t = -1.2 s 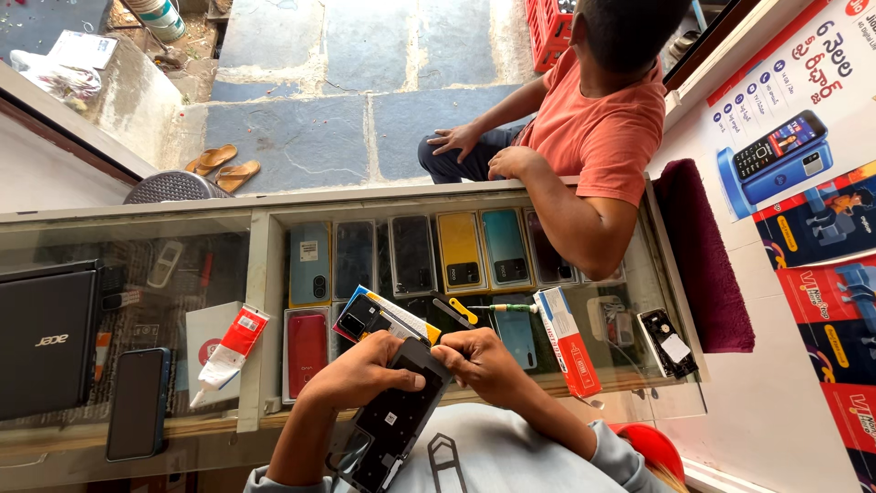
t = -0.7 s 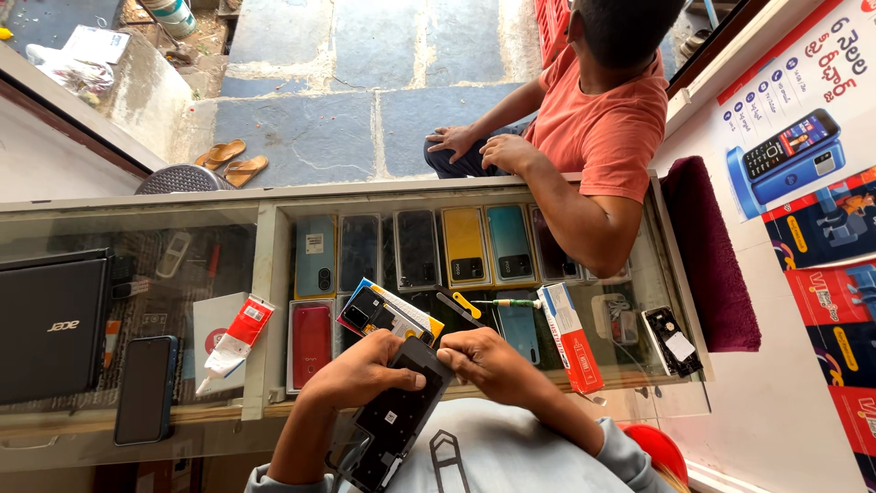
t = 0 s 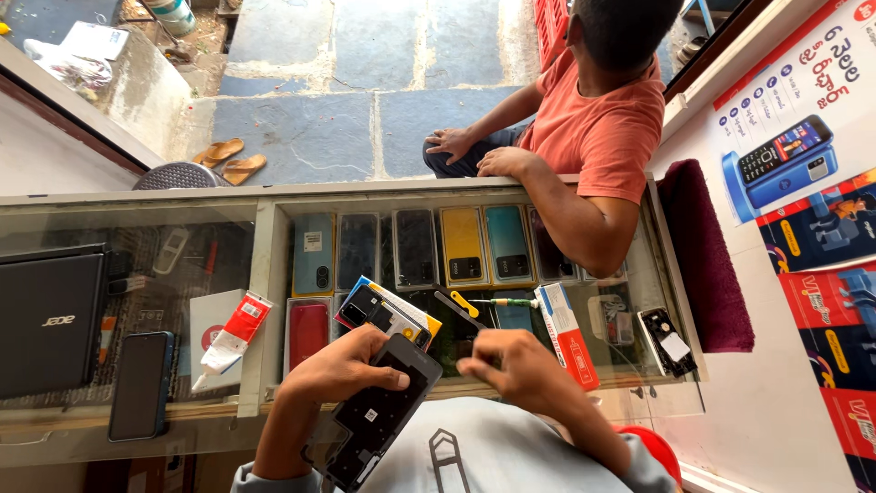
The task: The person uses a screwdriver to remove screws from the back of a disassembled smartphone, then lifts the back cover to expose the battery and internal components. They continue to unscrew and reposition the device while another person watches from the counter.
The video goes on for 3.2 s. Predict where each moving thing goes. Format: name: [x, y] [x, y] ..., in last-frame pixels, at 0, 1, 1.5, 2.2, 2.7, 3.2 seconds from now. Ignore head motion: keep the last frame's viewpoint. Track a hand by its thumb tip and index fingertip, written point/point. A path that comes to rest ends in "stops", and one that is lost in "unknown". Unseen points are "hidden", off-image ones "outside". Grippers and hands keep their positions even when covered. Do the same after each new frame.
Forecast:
black smartphone back frame: [374, 412] [355, 408] [338, 418] [328, 411] [337, 413] [341, 420]
left hand: [405, 383]/[400, 383] [386, 386]/[381, 384] [371, 395]/[365, 394] [359, 389]/[355, 386] [371, 396]/[365, 387] [374, 402]/[361, 393]
right hand: [464, 372]/[476, 373] [403, 346]/[410, 361] [381, 348]/[387, 366] [388, 357]/[393, 362] [396, 366]/[394, 368] [395, 362]/[402, 376]

